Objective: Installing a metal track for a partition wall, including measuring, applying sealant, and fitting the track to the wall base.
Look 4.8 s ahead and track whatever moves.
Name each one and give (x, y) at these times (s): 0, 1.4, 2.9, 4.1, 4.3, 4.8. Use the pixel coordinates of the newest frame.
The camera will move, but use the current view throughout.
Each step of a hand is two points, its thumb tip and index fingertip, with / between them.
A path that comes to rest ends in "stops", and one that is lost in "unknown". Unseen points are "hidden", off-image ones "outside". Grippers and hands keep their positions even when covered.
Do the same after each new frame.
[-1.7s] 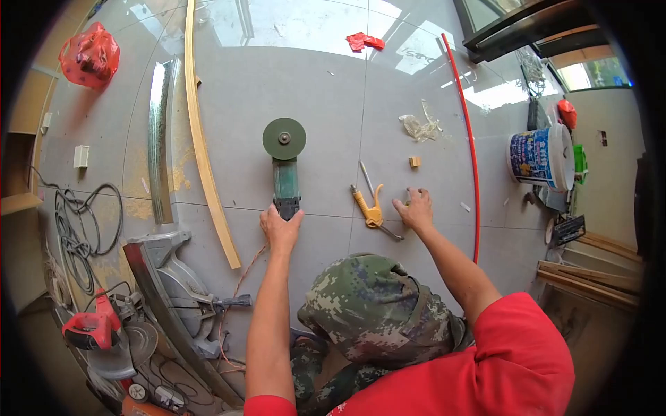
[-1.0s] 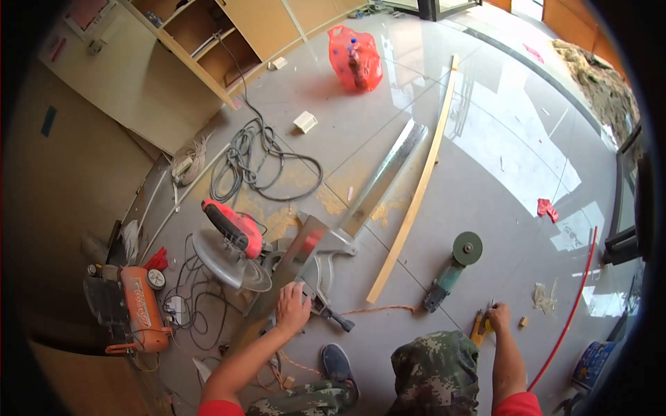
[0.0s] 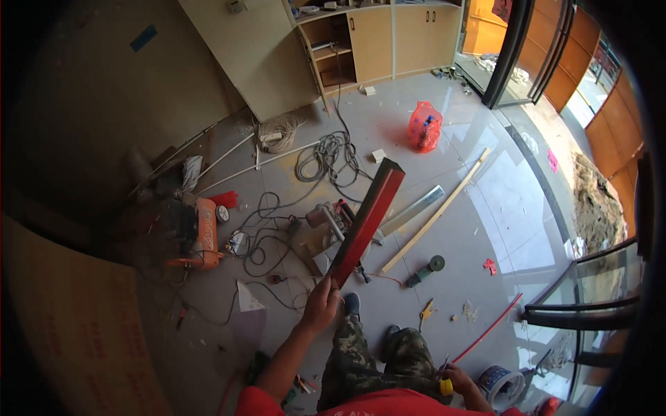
long shiny metal track: (341, 268) (551, 296) (503, 95) (437, 23) (424, 30) (422, 34)
yellow tape measure: (446, 387) (542, 337) (536, 114) (449, 37) (437, 41) (444, 40)
left hand: (336, 291)/(332, 271) (548, 306)/(548, 308) (528, 103)/(524, 106) (447, 28)/(446, 30) (434, 35)/(434, 37) (430, 38)/(431, 40)
right hand: (441, 378)/(439, 375) (546, 335)/(542, 331) (534, 109)/(534, 114) (447, 34)/(445, 38) (438, 39)/(436, 43) (440, 38)/(441, 43)

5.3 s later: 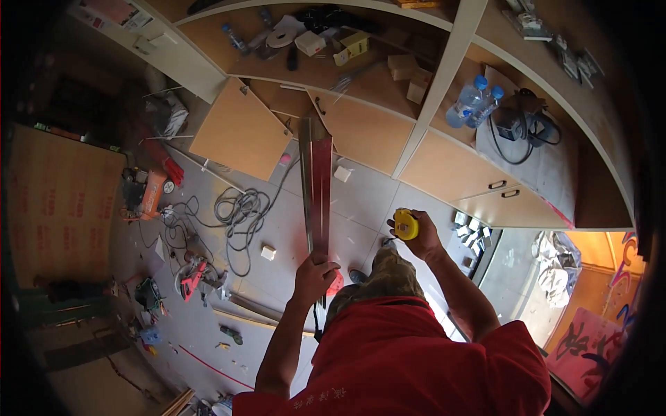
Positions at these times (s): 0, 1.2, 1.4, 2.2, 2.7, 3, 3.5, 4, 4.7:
long shiny metal track: (317, 231) (146, 316) (154, 323) (128, 307) (90, 293) (92, 292) (71, 250) (60, 211) (83, 143)
yellow tape measure: (405, 225) (312, 53) (313, 45) (136, 134) (101, 152) (92, 173) (87, 185) (87, 176) (96, 134)
white foam tape roll: (281, 37) hidden hidden (134, 137) (102, 156) (94, 172) (89, 180) (90, 168) (100, 128)
left hand: (333, 272)/(335, 266) (167, 309)/(160, 300) (172, 313)/(165, 306) (133, 301)/(130, 298) (94, 287)/(93, 285) (96, 287)/(95, 285) (74, 251)/(71, 253) (61, 213)/(58, 213) (83, 142)/(82, 142)
right hand: (413, 213)/(398, 213) (300, 48)/(302, 39) (298, 42)/(300, 31) (130, 133)/(134, 135) (97, 148)/(98, 153) (89, 166)/(90, 171) (84, 176)/(86, 180) (86, 167)/(87, 169) (97, 126)/(97, 128)

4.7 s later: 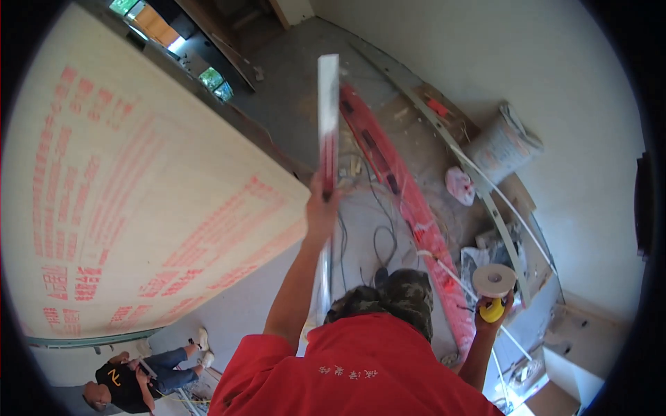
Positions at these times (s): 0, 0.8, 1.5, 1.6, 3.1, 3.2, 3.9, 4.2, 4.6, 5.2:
long shiny metal track: (328, 192) (225, 65) (140, 80) (133, 82) (213, 90) (223, 96) (236, 110) (237, 112) (232, 104) (232, 104)
yellow tape measure: (491, 309) (373, 52) (306, 23) (281, 27) (220, 116) (223, 121) (220, 130) stops
white foam tape roll: (493, 280) (383, 67) (322, 35) (298, 42) (235, 121) (238, 126) (238, 130) (237, 132) (225, 128) (228, 124)
left hand: (337, 193)/(319, 173) (235, 61)/(224, 62) (150, 78)/(144, 81) (139, 79)/(132, 83) (200, 83)/(201, 84) (209, 87)/(210, 87) (219, 97)/(219, 100) (220, 97)/(219, 100) (222, 112)/(228, 110) (229, 111)/(230, 114)
right hand: (511, 292)/(499, 286) (388, 49)/(379, 56) (314, 24)/(314, 29) (287, 32)/(288, 36) (225, 115)/(229, 118) (228, 121)/(232, 123) (226, 142)/(230, 143) (227, 126)/(232, 123) (222, 121)/(228, 119) (221, 116)/(225, 111)

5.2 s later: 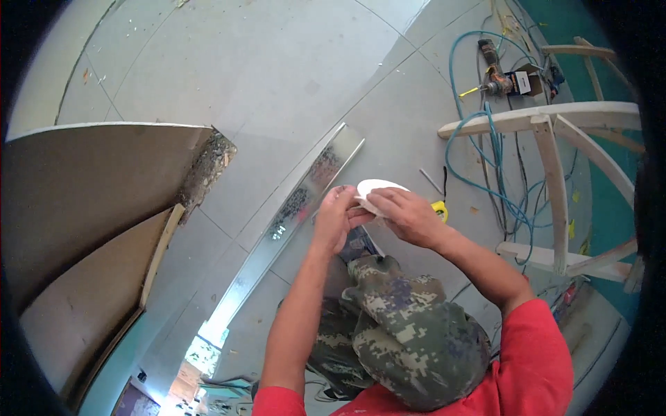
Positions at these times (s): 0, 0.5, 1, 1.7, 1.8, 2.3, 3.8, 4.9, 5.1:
long shiny metal track: (279, 229) (279, 229) (279, 229) (279, 229) (279, 229) (279, 229) (306, 187) (315, 179) (322, 176)
white foam tape roll: (381, 196) (391, 189) (391, 190) (332, 207) (328, 209) (357, 224) hidden (324, 223) (315, 226)
left hand: (351, 189)/(351, 189) (342, 144)/(338, 145) (337, 136)/(324, 129) (307, 197)/(311, 201) (304, 203)/(306, 203) (298, 183)/(291, 174) (288, 184)/(286, 186) (283, 221)/(265, 204) (283, 229)/(283, 225)
right hand: (384, 220)/(366, 198) (373, 168)/(359, 154) (369, 165)/(355, 147) (328, 214)/(322, 197) (325, 216)/(319, 199) (335, 205)/(331, 203) (326, 198)/(315, 187) (316, 220)/(309, 208) (306, 230)/(295, 216)

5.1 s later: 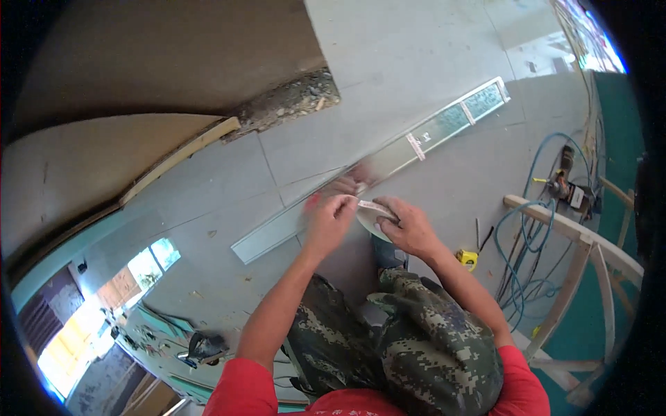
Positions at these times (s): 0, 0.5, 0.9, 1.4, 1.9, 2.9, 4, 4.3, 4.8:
long shiny metal track: (369, 170) (369, 170) (369, 170) (369, 170) (383, 153) (388, 107) (386, 103) (345, 118) (222, 236)
white foam tape roll: (379, 219) (364, 234) (359, 239) (356, 266) (451, 206) (449, 215) stops
left hand: (354, 207)/(352, 202) (338, 212)/(336, 211) (326, 189)/(319, 190) (336, 193)/(323, 182) (335, 212)/(328, 180) (345, 139)/(349, 107) (301, 300)/(291, 289) (275, 351)/(270, 348) (219, 351)/(220, 350)
right hand: (384, 222)/(378, 202) (365, 233)/(359, 214) (352, 224)/(347, 212) (351, 245)/(353, 243) (466, 202)/(467, 195) (437, 112)/(431, 113) (434, 97)/(437, 109) (381, 86)/(387, 94) (233, 266)/(220, 243)

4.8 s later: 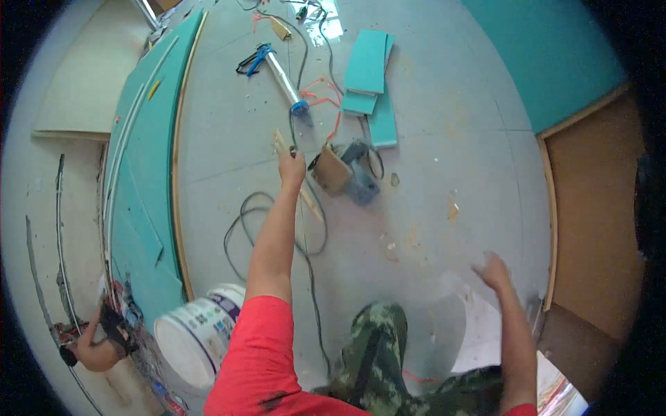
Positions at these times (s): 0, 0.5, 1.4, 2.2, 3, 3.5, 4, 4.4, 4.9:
silver and blue caulking gun: (280, 76) (293, 71) (520, 300) hidden outside outside outside outside outside
left hand: (300, 150)/(294, 145) (307, 97)/(307, 103) (417, 347)/(445, 300) outside (480, 415)/outside (477, 372)/(480, 374) (473, 373)/(476, 375) (472, 377)/(475, 378) (469, 378)/(472, 378)
right hand: (472, 270)/(486, 253) (428, 261)/(455, 235) (558, 338)/(605, 307) outside outside outside outside outside outside

